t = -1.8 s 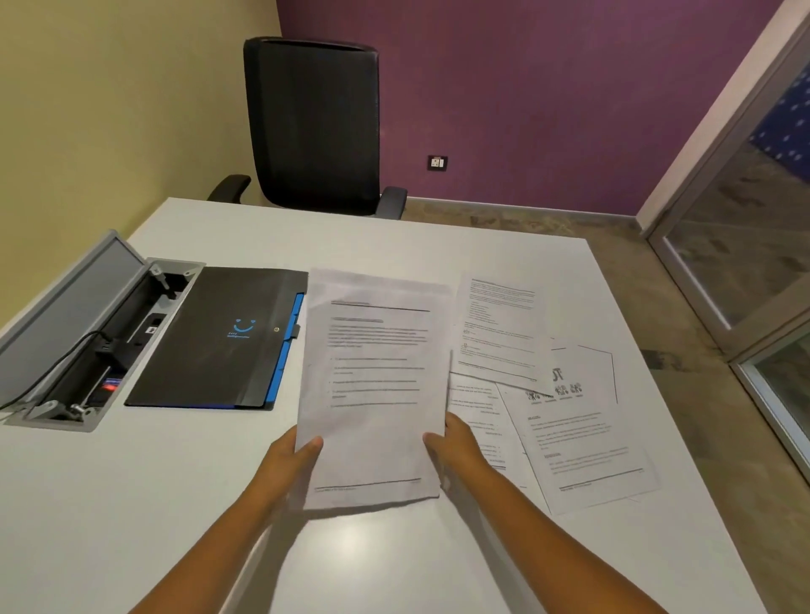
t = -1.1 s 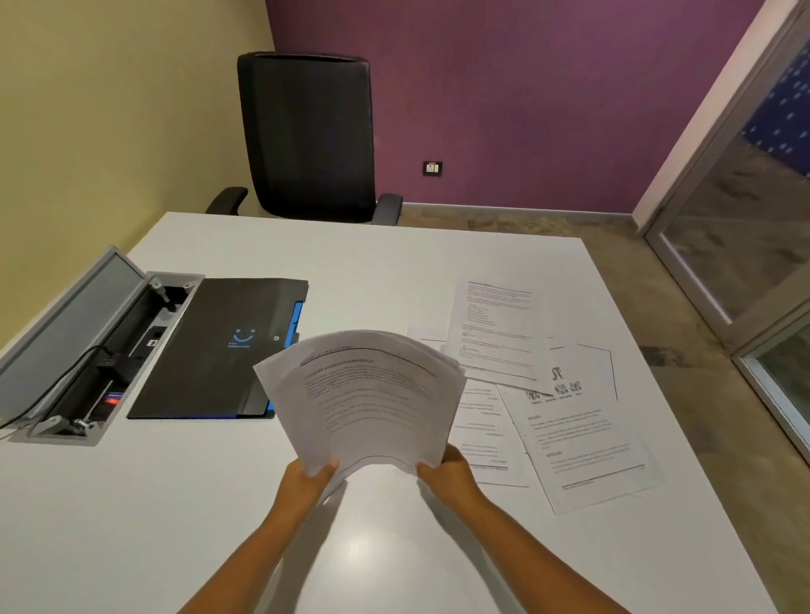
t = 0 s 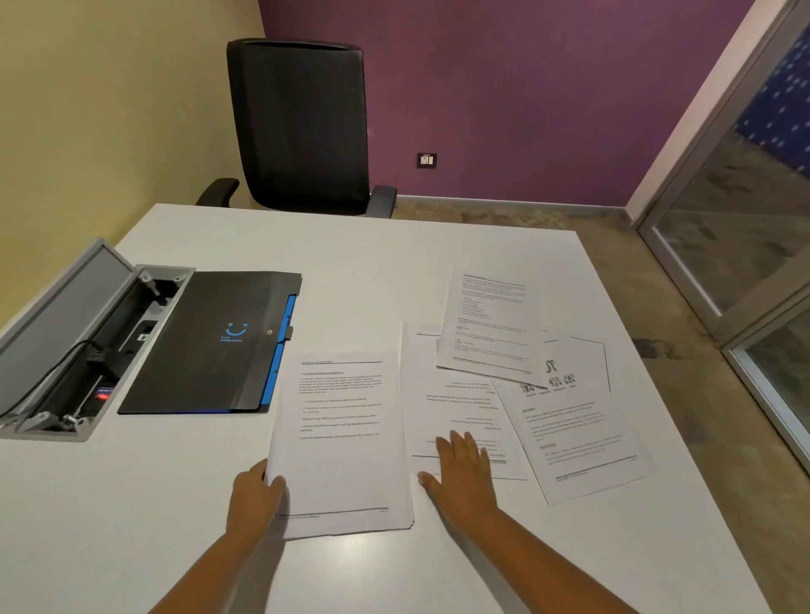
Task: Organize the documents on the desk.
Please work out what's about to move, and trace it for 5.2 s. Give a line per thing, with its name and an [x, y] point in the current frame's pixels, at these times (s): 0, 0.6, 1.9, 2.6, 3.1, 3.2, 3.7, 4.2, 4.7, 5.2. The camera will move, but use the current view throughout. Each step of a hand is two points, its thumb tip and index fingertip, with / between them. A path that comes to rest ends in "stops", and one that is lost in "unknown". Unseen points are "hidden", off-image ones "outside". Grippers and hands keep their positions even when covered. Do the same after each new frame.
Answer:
stack of printed papers: [342, 439] [319, 442] [319, 442] [319, 442] [319, 442] [319, 442] [319, 442] [319, 442] [319, 442] hidden
printed sheet with diagram: [458, 403] [465, 425] [409, 444] [393, 449] [330, 423] [330, 438] [329, 529] [384, 252] hidden hidden
SWOT printed sheet: [572, 422] [572, 422] [559, 422] [489, 434] [409, 442] [404, 451] [380, 447] [392, 373] [412, 407] [353, 442]
left hand: [275, 482]/[275, 472] [295, 467]/[291, 455] [369, 488]/[369, 498] [358, 485]/[363, 490] [367, 482]/[373, 477] [357, 475]/[361, 474] [326, 441]/[326, 448] [322, 400]/[328, 393] [361, 430]/[356, 405] [301, 451]/[290, 446]
right hand: [422, 467]/[438, 435] [457, 494]/[467, 456] [535, 486]/[546, 454] [467, 553]/[470, 526] [407, 528]/[410, 525] [416, 514]/[417, 515] [450, 482]/[452, 457] [449, 428]/[444, 410] [448, 446]/[453, 431] [420, 461]/[417, 441]

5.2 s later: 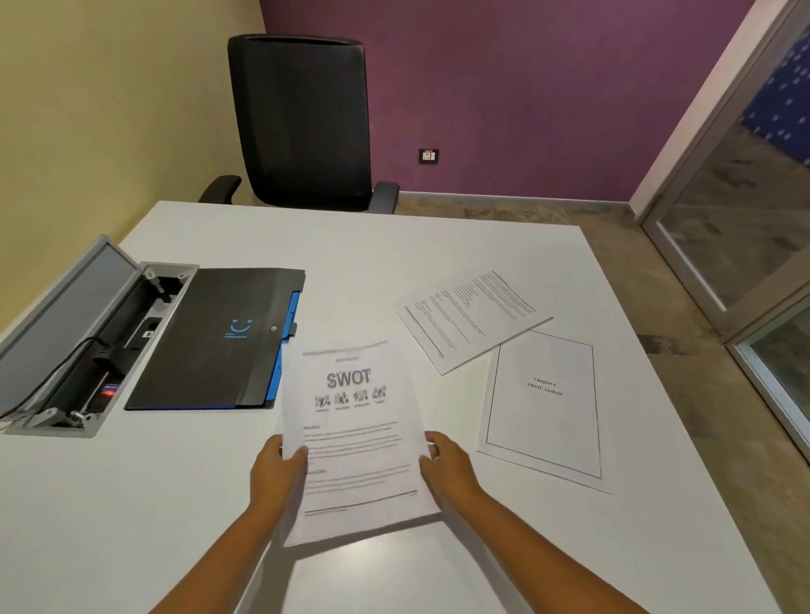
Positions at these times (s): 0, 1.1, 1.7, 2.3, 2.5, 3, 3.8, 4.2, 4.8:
stack of printed papers: hidden [366, 380] [369, 406] [351, 431] [351, 429] [312, 422] stops
SWOT printed sheet: [358, 437] [367, 376] [369, 402] [351, 430] [350, 428] [310, 420] stops
chapter title sheet with border: [544, 403] [544, 403] [544, 403] [544, 403] [544, 403] [544, 403] [545, 414] [491, 394] [388, 412]
left hand: [306, 446]/[295, 441] [321, 433]/[316, 420] [321, 437]/[314, 422] [306, 464]/[287, 453] [303, 469]/[290, 454] [300, 452]/[277, 437] [341, 440]/[349, 431] [365, 422]/[375, 428] [338, 412]/[353, 435]
right hand: [425, 456]/[421, 436] [428, 438]/[424, 414] [410, 449]/[420, 434] [403, 481]/[411, 446] [401, 485]/[409, 446] [447, 448]/[478, 404] [535, 479]/[545, 438] [501, 478]/[487, 423] [401, 427]/[393, 421]

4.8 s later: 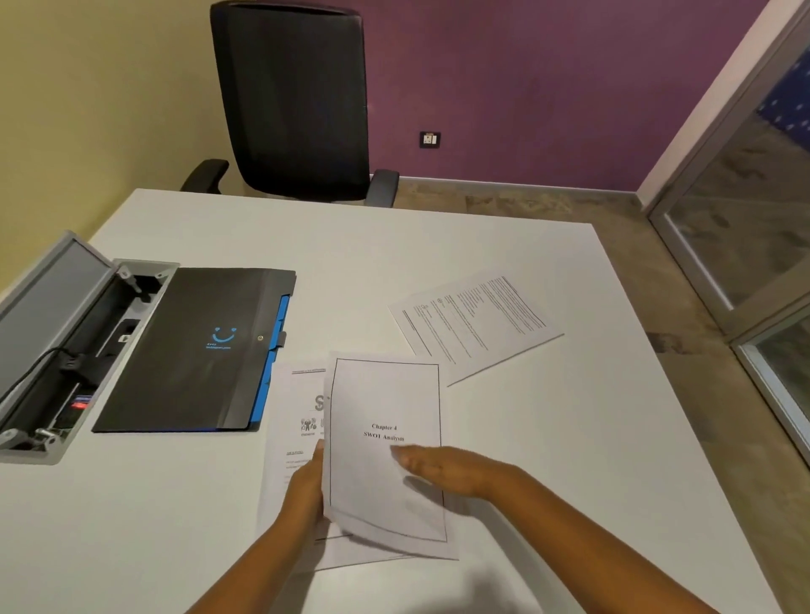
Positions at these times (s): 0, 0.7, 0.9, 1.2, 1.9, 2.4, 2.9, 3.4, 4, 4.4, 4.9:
stack of printed papers: [297, 458] [297, 458] [297, 458] [297, 458] [297, 458] [297, 458] [297, 458] [297, 458] [348, 472] [361, 482] [389, 383]
chapter title sheet with border: [386, 449] [376, 451] [379, 461] [388, 474] [382, 476] [345, 430] [362, 337] [372, 404] hidden hidden hidden
printed sheet with text and bullet list: [476, 325] [481, 336] [505, 387] [530, 436] [501, 433] [419, 499] [490, 404] [462, 444] [352, 485] [365, 495] [398, 393]
left hand: [330, 440]/[347, 465] [319, 465]/[319, 464] [322, 480]/[326, 476] [328, 490]/[329, 482] [321, 495]/[319, 486] [365, 503]/[362, 485] [399, 428]/[394, 397] [407, 452]/[406, 431] [287, 500]/[257, 493] [311, 518]/[306, 508] [335, 440]/[323, 421]
right hand: [400, 462]/[391, 449] [463, 428]/[477, 391] [490, 490]/[504, 442] [502, 523]/[522, 459] [526, 516]/[502, 489] [501, 506]/[493, 472] [505, 447]/[517, 425] [486, 478]/[488, 456] [417, 492]/[428, 465] [428, 524]/[420, 518] [450, 451]/[452, 415]

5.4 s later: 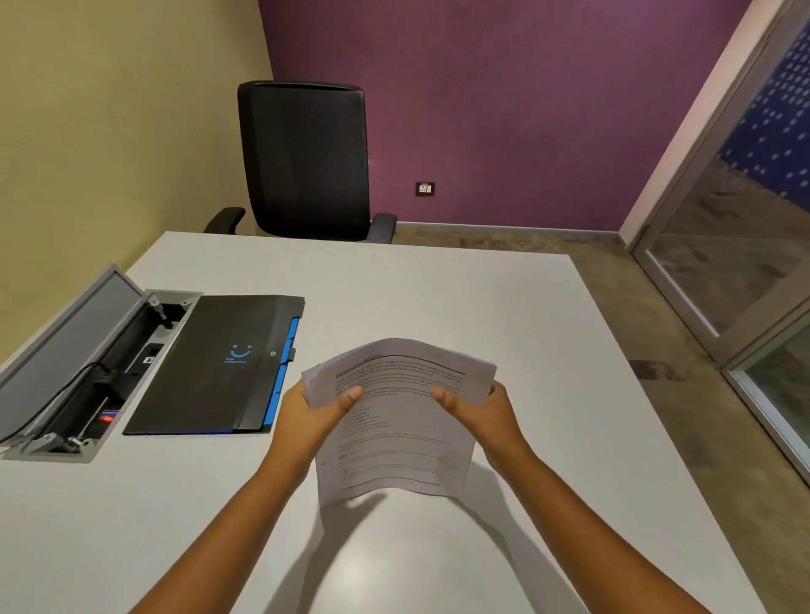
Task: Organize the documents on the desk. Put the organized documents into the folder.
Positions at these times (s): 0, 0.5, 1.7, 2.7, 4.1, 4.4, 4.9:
stack of printed papers: [396, 424] [399, 423] [392, 411] [421, 412] [494, 411] stops
printed sheet with text and bullet list: [396, 424] [400, 423] [393, 423] [422, 417] [494, 411] stops
left hand: [363, 385]/[350, 364] [335, 347]/[353, 382] [368, 489]/[321, 452] [378, 511]/[362, 473] [284, 441]/[256, 409] [290, 429]/[276, 419] [235, 424]/[228, 396]
right hand: [427, 390]/[434, 373] [460, 343]/[433, 362] [433, 471]/[444, 460] [488, 472]/[485, 459] [490, 457]/[495, 429] [482, 459]/[486, 431] [478, 454]/[478, 426]

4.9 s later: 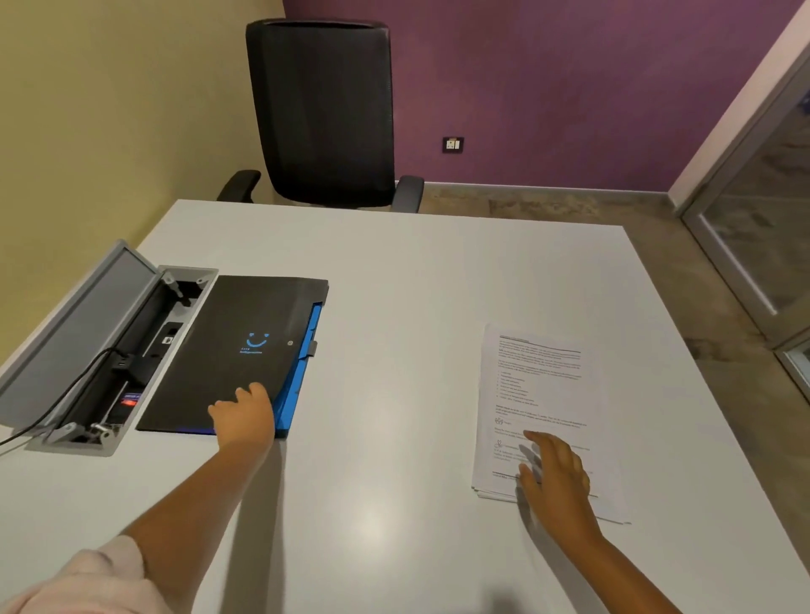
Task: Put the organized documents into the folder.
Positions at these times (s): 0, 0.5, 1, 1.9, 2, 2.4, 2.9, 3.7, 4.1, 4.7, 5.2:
stack of printed papers: [544, 418] [544, 418] [544, 418] [544, 418] [537, 419] [535, 418] [532, 418] [570, 403] [528, 435] [507, 428] [496, 427]
printed sheet with text and bullet list: [544, 418] [544, 418] [544, 418] [544, 418] [537, 419] [535, 418] [532, 418] [570, 403] [528, 435] [507, 428] hidden
black and blue expanding folder: [238, 352] [269, 341] [369, 394] [377, 396] [377, 395] [376, 393] [376, 391] [376, 397] [370, 394] [397, 426] [426, 440]
left hand: [257, 421]/[248, 390] [217, 365]/[221, 333] [334, 432]/[344, 387] [361, 438]/[364, 401] [362, 436]/[365, 401] [364, 433]/[367, 402] [358, 428]/[361, 399] [359, 423]/[363, 395] [351, 423]/[362, 390] [403, 468]/[403, 422] [431, 476]/[429, 428]
right hand: [523, 467]/[523, 435] [517, 480]/[513, 446] [606, 503]/[616, 477] [564, 480]/[595, 498] [564, 479]/[585, 498] [550, 479]/[597, 489] [555, 482]/[593, 484] [629, 477]/[610, 465] [588, 495]/[582, 482] [543, 465]/[531, 441] [452, 443]/[465, 437]

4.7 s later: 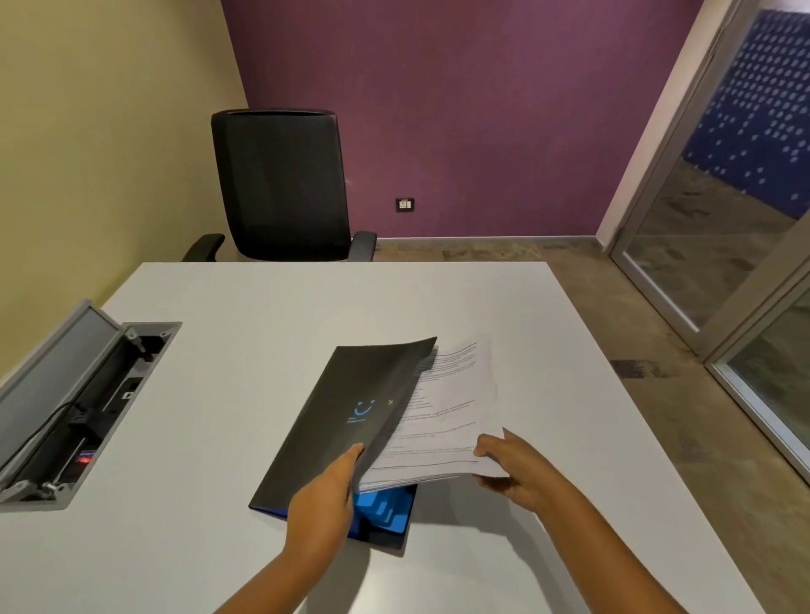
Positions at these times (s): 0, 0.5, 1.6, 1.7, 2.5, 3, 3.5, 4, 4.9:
black and blue expanding folder: [344, 430] [370, 439] [385, 465] [386, 466] [390, 471] [409, 466] stops
left hand: [354, 474]/[354, 433] [380, 478]/[377, 436] [455, 541]/[419, 468] [445, 534]/[415, 466] [378, 590]/[342, 512] [397, 573]/[370, 493] [402, 574]/[369, 490] [405, 575]/[362, 490] [401, 585]/[366, 498]
right hand: [474, 454]/[464, 436] [396, 444]/[408, 440] [407, 520]/[397, 536] [417, 546]/[416, 552] [458, 480]/[466, 460] [486, 457]/[483, 457] [487, 455]/[486, 455] [458, 451]/[456, 461] [455, 490]/[449, 494]

